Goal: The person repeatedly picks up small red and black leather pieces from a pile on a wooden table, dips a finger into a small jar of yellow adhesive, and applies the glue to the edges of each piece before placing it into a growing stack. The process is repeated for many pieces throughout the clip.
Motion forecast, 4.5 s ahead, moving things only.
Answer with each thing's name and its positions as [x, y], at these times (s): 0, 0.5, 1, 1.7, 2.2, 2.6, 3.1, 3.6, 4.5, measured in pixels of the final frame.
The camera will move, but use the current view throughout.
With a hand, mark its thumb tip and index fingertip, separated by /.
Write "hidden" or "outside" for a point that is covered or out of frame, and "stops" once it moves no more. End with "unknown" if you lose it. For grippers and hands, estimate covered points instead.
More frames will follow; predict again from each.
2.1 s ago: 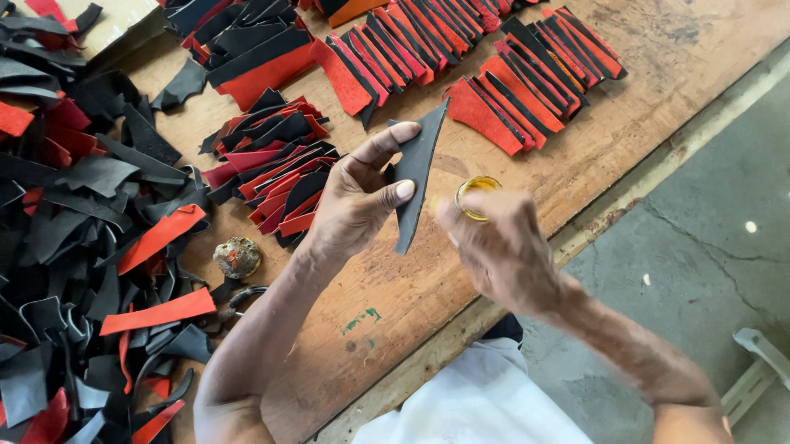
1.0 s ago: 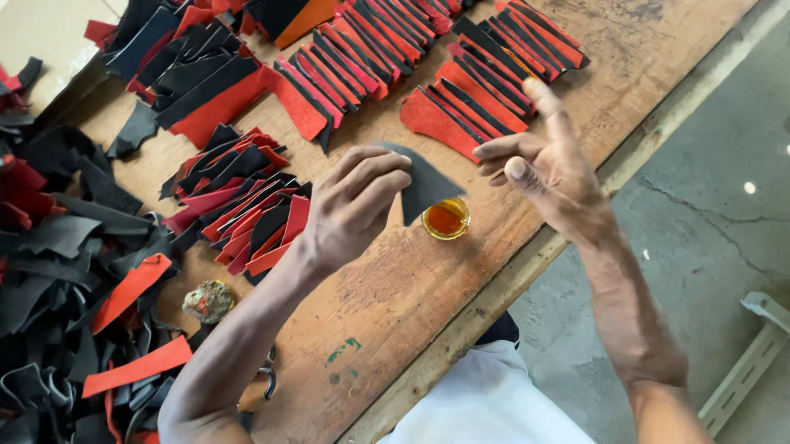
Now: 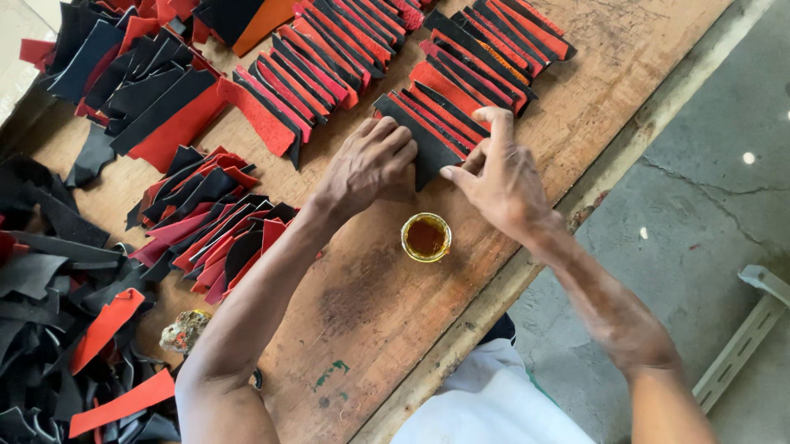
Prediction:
wide black leather piece: [426, 148] [395, 163] stops
narrow red leather strip: hidden hidden [296, 264] [305, 257] [359, 292] [361, 296] [328, 239] [330, 232] [392, 144]
left hand: [403, 164]/[409, 149] [288, 242]/[296, 225] [284, 271]/[281, 260] [308, 248]/[304, 223] [350, 284]/[358, 227] [350, 288]/[359, 230] [324, 243]/[317, 185] [327, 239]/[317, 182] [394, 178]/[405, 156]
right hand: [448, 168]/[479, 112] [475, 266]/[449, 215] [438, 263]/[422, 225] [465, 278]/[446, 238] [413, 301]/[416, 214] [401, 309]/[392, 207] [391, 311]/[357, 287] [384, 323]/[342, 344] [509, 168]/[552, 102]

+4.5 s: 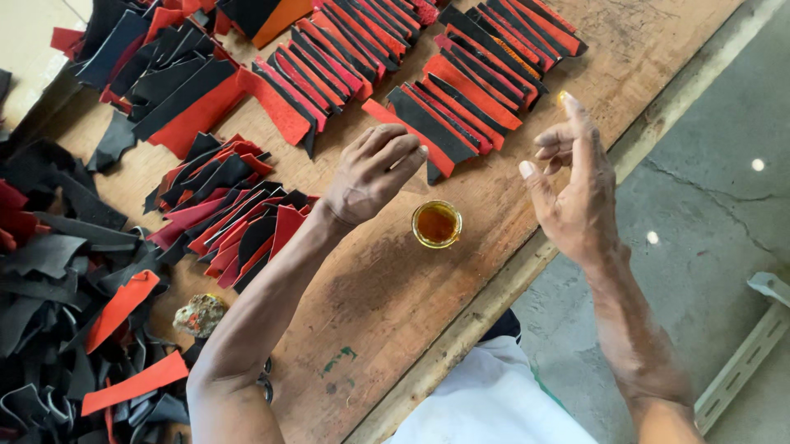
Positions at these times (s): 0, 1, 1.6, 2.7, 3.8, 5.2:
narrow red leather strip: [411, 136] [426, 128] [414, 127] stops
narrow black leather strip: hidden hidden hidden [319, 261] [375, 281] [347, 264]
left hand: [411, 170]/[423, 148] [423, 158]/[427, 145] [372, 148]/[378, 135] [325, 250]/[313, 226] [363, 261]/[363, 211] [340, 249]/[339, 195]
right hand: [524, 164]/[569, 99] [493, 182]/[519, 122] [488, 189]/[503, 125] [470, 261]/[461, 231] [417, 289]/[394, 227] [414, 233]/[373, 235]

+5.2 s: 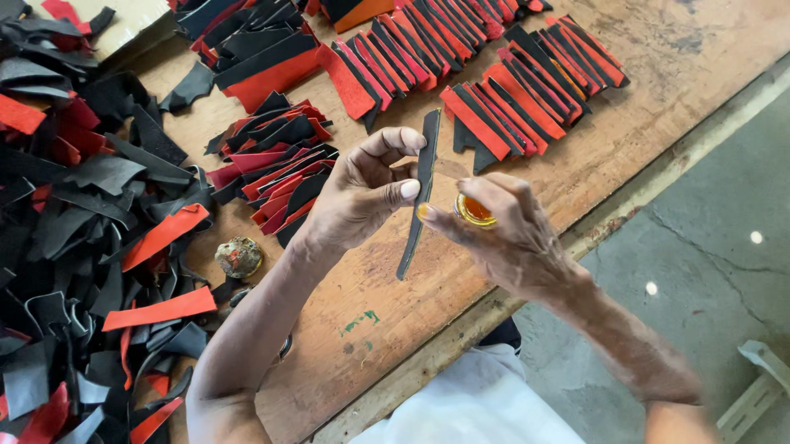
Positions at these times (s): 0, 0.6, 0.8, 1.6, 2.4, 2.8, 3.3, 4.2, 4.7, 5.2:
narrow black leather strip: [421, 195] [435, 216] [431, 170] [469, 123] [474, 127] [474, 130] [460, 124] stops
triangular red leather piece: hidden hidden hidden [339, 197] [339, 197] [339, 197] [339, 197] [336, 207] [371, 240] [397, 229]
bunch of red and black leather pieces: [272, 166] [272, 166] [272, 166] [272, 166] [272, 166] [272, 166] [272, 166] [285, 181] [322, 218] [309, 204]
left hand: [409, 189]/[418, 145] [426, 205]/[438, 166] [421, 167]/[428, 122] [465, 159]/[478, 145] [471, 170]/[488, 145] [461, 170]/[480, 151] [335, 155]/[328, 115] [301, 138]/[261, 110] [330, 180]/[288, 161] [382, 248]/[380, 191]
right hand: [460, 210]/[435, 190] [485, 166]/[479, 123] [450, 228]/[418, 218] [498, 182]/[530, 135] [505, 185]/[538, 141] [488, 255]/[519, 155] [475, 246]/[520, 152] [340, 210]/[325, 158] [371, 240]/[362, 187] [446, 247]/[486, 178]

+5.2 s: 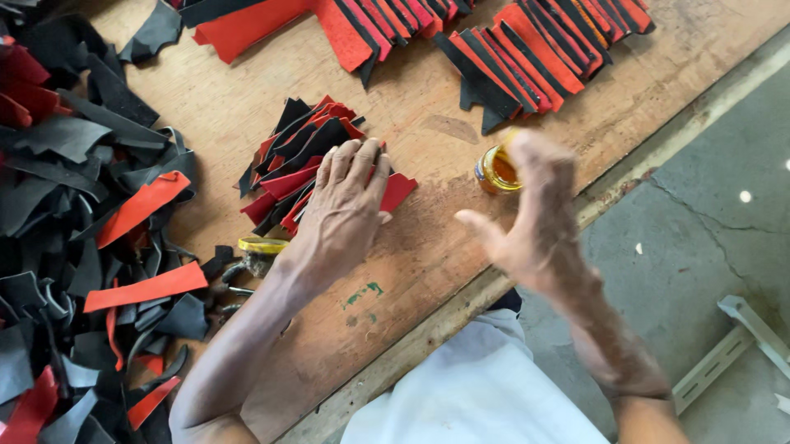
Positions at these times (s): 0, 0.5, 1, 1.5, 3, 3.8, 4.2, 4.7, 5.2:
triangular red leather piece: [396, 192] [392, 197] [442, 199] [484, 198] [521, 126] [503, 104] [494, 136] [495, 163] [497, 161]
small glass glue jar: [500, 170] [544, 185] [576, 195] stops
left hand: [384, 215]/[382, 151] [376, 208]/[389, 184] [445, 200]/[452, 172] [487, 204]/[497, 169] [526, 144]/[543, 82] [507, 131]/[518, 66] [500, 150]/[511, 89] [499, 169]/[512, 129] [500, 169]/[517, 127]
right hand: [457, 213]/[514, 137] [530, 209]/[584, 136] [551, 250]/[559, 194] [561, 242]/[566, 196] [532, 220]/[555, 189] [510, 220]/[527, 206] [581, 187]/[598, 132] [560, 245]/[546, 201] [606, 214]/[659, 143]

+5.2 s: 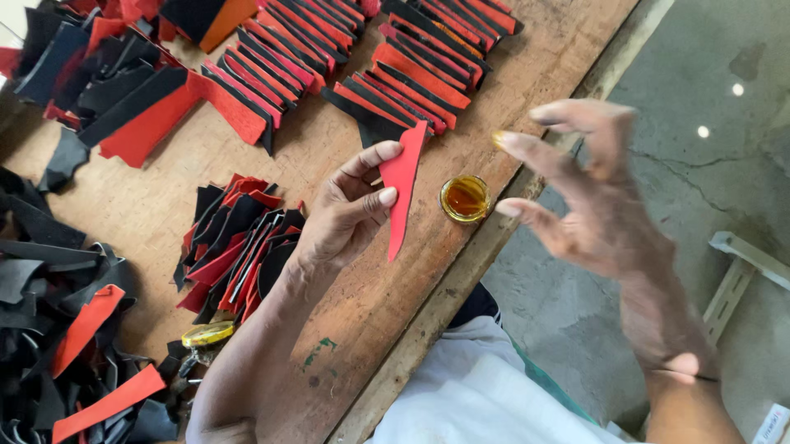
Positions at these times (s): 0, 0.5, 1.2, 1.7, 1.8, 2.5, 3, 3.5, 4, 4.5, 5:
triangular red leather piece: [402, 180] [400, 173] [363, 142] [361, 129] [364, 137] [376, 145] [389, 140] [388, 146] [375, 135] stops
dark grey leather strip: hidden hidden hidden hidden hidden [308, 287] [308, 287] [308, 287] [329, 245] [319, 249] [347, 260]
left hand: [388, 193]/[395, 150] [386, 190]/[392, 141] [348, 165]/[345, 108] [349, 163]/[343, 106] [350, 166]/[345, 107] [367, 166]/[370, 159] [379, 165]/[383, 153] [358, 161]/[376, 151] [323, 270]/[314, 248] [314, 266]/[304, 248] [338, 250]/[335, 210]
right hand: [494, 207]/[498, 136] [439, 220]/[425, 159] [404, 244]/[378, 232] [412, 229]/[362, 233] [408, 245]/[350, 272] [509, 121]/[542, 53] [508, 133]/[529, 66] [498, 173]/[504, 106] [489, 250]/[469, 203] [492, 238]/[478, 197] [460, 275]/[467, 208]

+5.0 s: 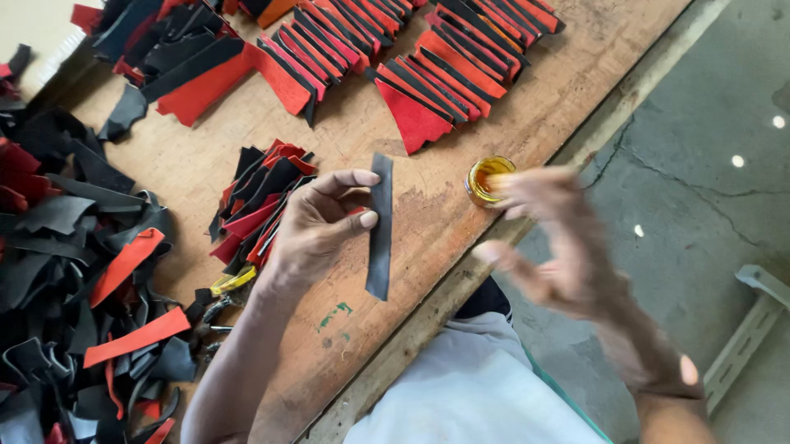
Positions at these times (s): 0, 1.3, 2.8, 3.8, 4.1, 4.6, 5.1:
dark grey leather strip: [380, 227] [365, 197] [372, 211] [410, 107] [411, 104] [401, 110] [401, 110]
orange-red leather strip: hidden hidden hidden [326, 257] [326, 257] [326, 257] [355, 222]
left hand: [373, 218]/[374, 182] [356, 186]/[356, 144] [364, 198]/[368, 149] [413, 146]/[423, 127] [414, 139]/[426, 127] [381, 173]/[385, 159] [330, 241]/[344, 215]
right hand: [487, 249]/[502, 184] [404, 268]/[391, 222] [416, 233]/[384, 213] [555, 158]/[586, 107] [555, 160]/[583, 109] [522, 239]/[512, 186] [498, 224]/[489, 185]

